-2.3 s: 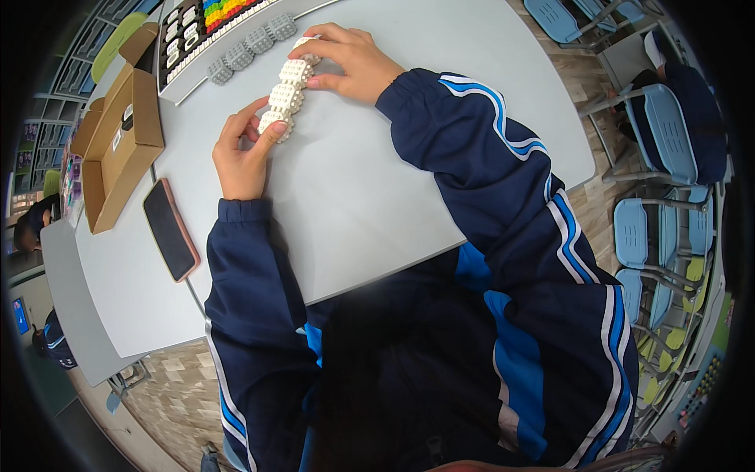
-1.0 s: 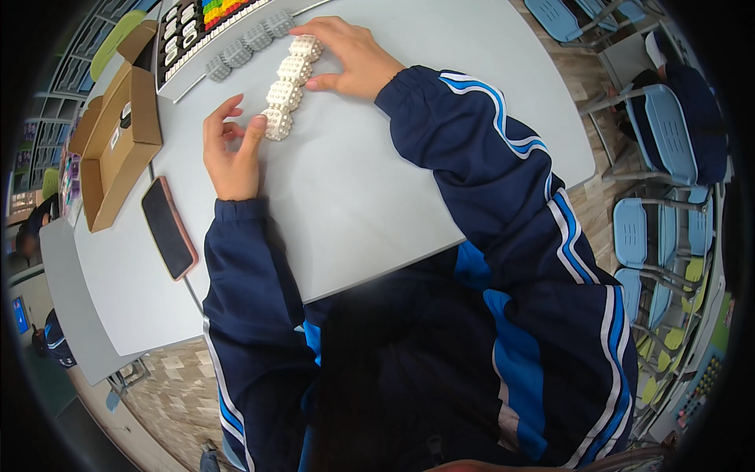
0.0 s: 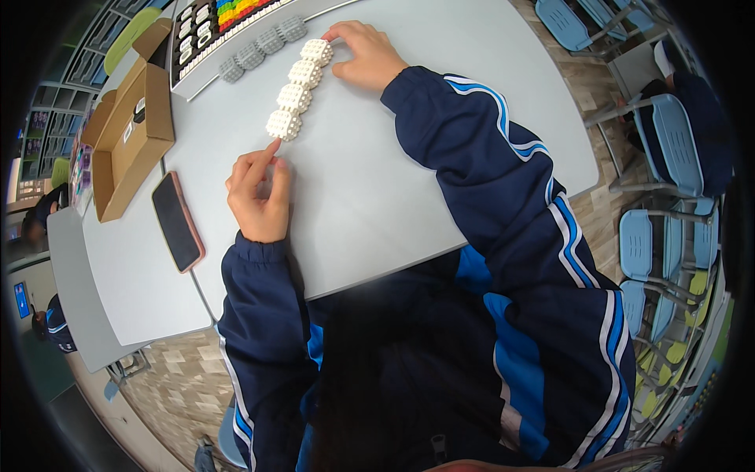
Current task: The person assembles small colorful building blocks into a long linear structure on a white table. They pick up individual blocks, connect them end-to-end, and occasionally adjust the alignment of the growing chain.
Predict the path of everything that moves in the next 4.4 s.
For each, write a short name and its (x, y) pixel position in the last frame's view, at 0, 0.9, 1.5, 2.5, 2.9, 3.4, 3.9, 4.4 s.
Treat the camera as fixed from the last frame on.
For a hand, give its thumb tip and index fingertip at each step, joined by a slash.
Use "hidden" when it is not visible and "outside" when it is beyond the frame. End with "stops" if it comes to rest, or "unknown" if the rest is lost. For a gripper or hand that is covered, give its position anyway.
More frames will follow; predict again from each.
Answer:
white studded cube block: (283, 125) (264, 119) (259, 107) (250, 71) (228, 65) (219, 60) stops
white studded cube block: (294, 99) (282, 95) (278, 84) (274, 56) (251, 49) (241, 43) stops
white studded cube block: (306, 74) (300, 75) (299, 62) (299, 40) (275, 33) (264, 28) stops
white studded cube block: (316, 53) (318, 54) (320, 43) (324, 26) (299, 18) (290, 14) stops
left hand: (280, 165)/(278, 144) (269, 161)/(257, 134) (266, 154)/(251, 123) (256, 108)/(241, 84) (237, 104)/(220, 78) (226, 94)/(211, 72) (227, 94)/(210, 71) (233, 92)/(211, 70)
right hand: (333, 67)/(324, 41) (345, 60)/(330, 42) (342, 49)/(333, 32) (348, 45)/(339, 21) (320, 38)/(316, 11) (305, 34)/(304, 10) stops

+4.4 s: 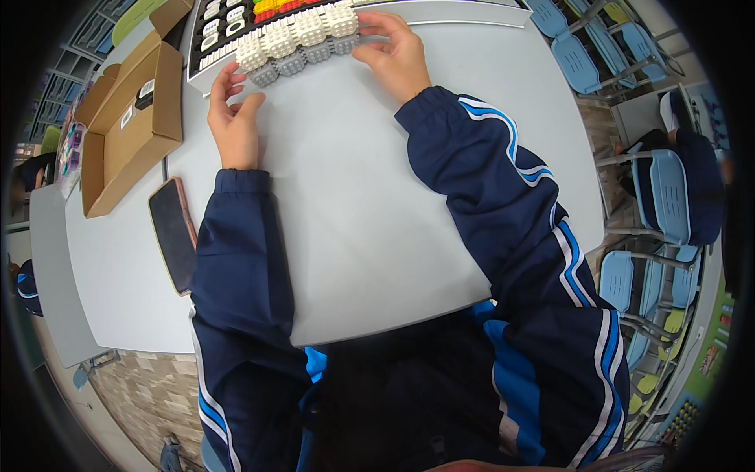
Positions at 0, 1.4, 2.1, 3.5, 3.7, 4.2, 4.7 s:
left hand: (259, 96)/(238, 65) (265, 117)/(280, 104) (279, 108)/(300, 69) (234, 89)/(229, 70) (250, 84)/(235, 59) (255, 89)/(232, 58) (270, 95)/(235, 61)
right hand: (352, 51)/(355, 20) (362, 71)/(339, 60) (351, 77)/(308, 61) (373, 26)/(368, 12) (361, 24)/(362, 9) (352, 31)/(353, 10) (341, 42)/(352, 13)

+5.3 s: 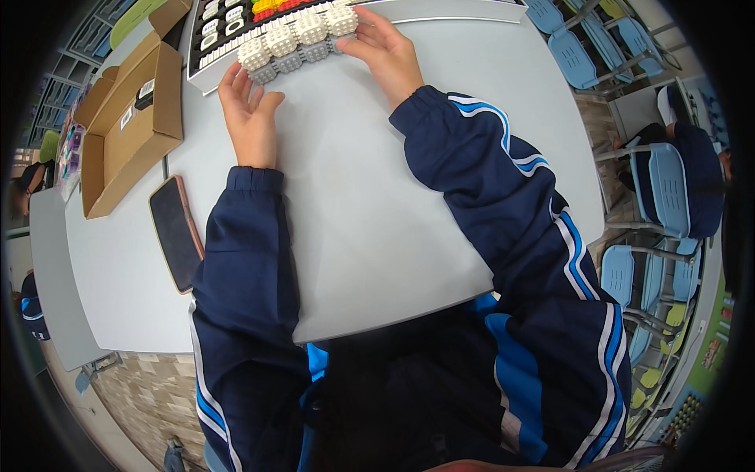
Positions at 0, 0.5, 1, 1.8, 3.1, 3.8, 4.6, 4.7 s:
right hand: (335, 44)/(354, 12) (329, 50)/(357, 13) (326, 57)/(354, 14) (328, 56)/(348, 12) (331, 61)/(356, 14) stops

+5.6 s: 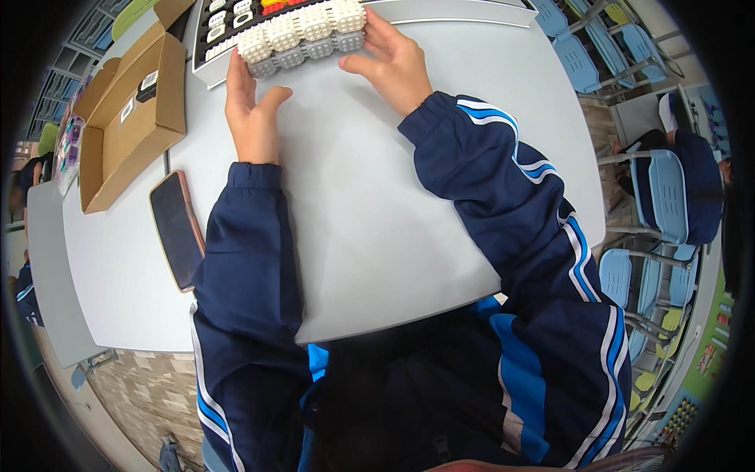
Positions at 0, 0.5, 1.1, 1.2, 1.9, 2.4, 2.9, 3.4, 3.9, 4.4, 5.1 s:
white studded cube block: (255, 45) (262, 47) (262, 48) (262, 49) (264, 51) (264, 52) (264, 48) (264, 45) (259, 54) (242, 53) (242, 74)
white studded cube block: (348, 15) (354, 19) (355, 18) (355, 17) (355, 19) (354, 20) (369, 14) (364, 13) (358, 16) (363, 11) (365, 10)
left hand: (287, 88)/(239, 48) (292, 90)/(245, 48) (296, 88)/(244, 51) (297, 89)/(244, 52) (298, 90)/(243, 55) (289, 87)/(237, 57) (287, 79)/(261, 47) (300, 64)/(293, 30) (280, 64)/(252, 35) (260, 63)/(237, 43) (256, 85)/(239, 59)
right hand: (340, 62)/(366, 11) (342, 62)/(367, 12) (340, 65)/(369, 12) (341, 64)/(371, 12) (348, 59)/(374, 8) (351, 50)/(357, 2) (344, 49)/outside (328, 55)/(317, 20) (316, 56)/(304, 23) (317, 42)/(320, 9) (331, 35)/(334, 8)

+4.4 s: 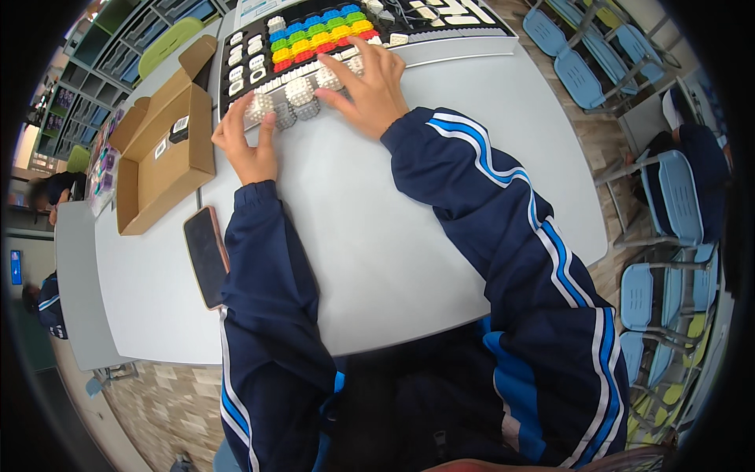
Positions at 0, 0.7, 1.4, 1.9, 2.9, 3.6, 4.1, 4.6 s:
white studded cube block: (260, 107) (262, 124) hidden hidden (263, 126) stops
white studded cube block: (298, 91) (298, 91) (298, 91) (300, 91) hidden hidden (378, 77) (377, 80)
white studded cube block: (328, 78) (332, 77) (328, 78) (322, 83) (384, 72) (377, 80) (400, 74) (400, 74)
white studded cube block: (357, 65) (360, 63) (358, 63) (350, 69) (410, 70) (397, 75) (438, 74) (424, 69)
left hand: (276, 116)/(255, 98) (275, 133)/(258, 111) (306, 115)/(274, 87) (308, 106)/(291, 83) (387, 87)/(378, 66) (378, 96)/(370, 70) (372, 97)/(372, 73) (361, 100)/(364, 77)
right hand: (322, 96)/(321, 66) (334, 88)/(333, 63) (330, 91)/(329, 65) (324, 96)/(324, 69) (414, 81)/(412, 59) (404, 88)/(400, 61) (437, 86)/(422, 63) (428, 85)/(415, 66)

